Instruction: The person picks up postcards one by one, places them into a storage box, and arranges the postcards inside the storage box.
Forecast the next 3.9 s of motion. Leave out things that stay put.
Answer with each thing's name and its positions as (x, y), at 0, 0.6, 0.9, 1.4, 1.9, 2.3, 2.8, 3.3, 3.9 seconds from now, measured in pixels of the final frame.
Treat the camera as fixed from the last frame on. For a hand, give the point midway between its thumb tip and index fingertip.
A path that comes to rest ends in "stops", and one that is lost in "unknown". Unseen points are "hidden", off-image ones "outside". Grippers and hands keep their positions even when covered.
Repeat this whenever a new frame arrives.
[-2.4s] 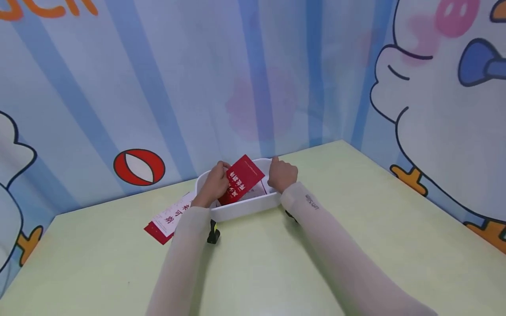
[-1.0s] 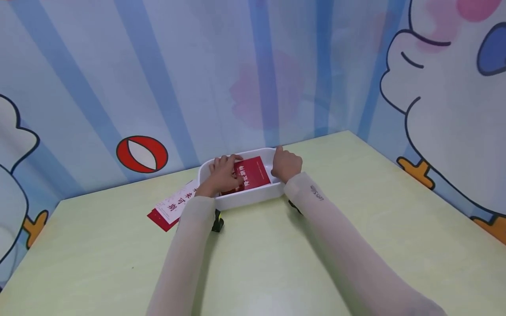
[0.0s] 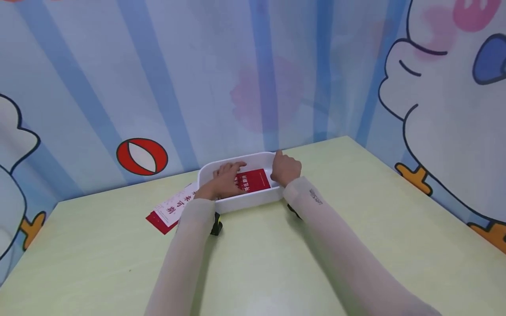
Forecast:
left hand: (248, 177) (249, 178) (248, 178) (248, 174) (244, 161) (238, 156) (224, 160) (208, 159) (193, 167)

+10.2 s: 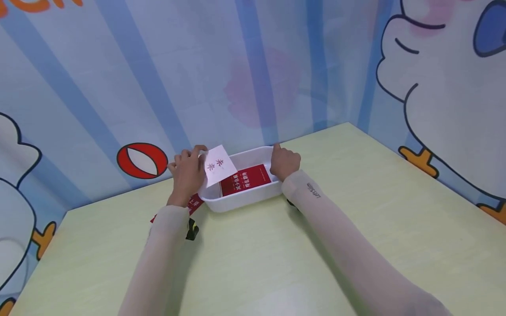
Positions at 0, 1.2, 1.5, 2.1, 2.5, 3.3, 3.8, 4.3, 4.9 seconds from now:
white postcard with red characters: (212, 168) (237, 173) (241, 172) (243, 173) stops
left hand: (208, 155) (231, 160) (237, 161) (243, 166) (247, 169) (248, 171) (248, 172) stops

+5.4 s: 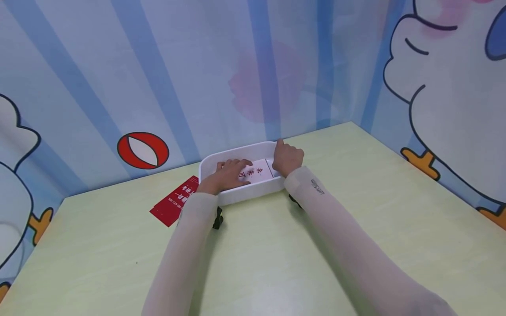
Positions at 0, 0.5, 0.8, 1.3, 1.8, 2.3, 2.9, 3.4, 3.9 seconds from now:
left hand: (252, 173) (252, 173) (253, 171) (252, 168) (246, 155) (235, 156) (206, 155) (195, 178) (191, 186)

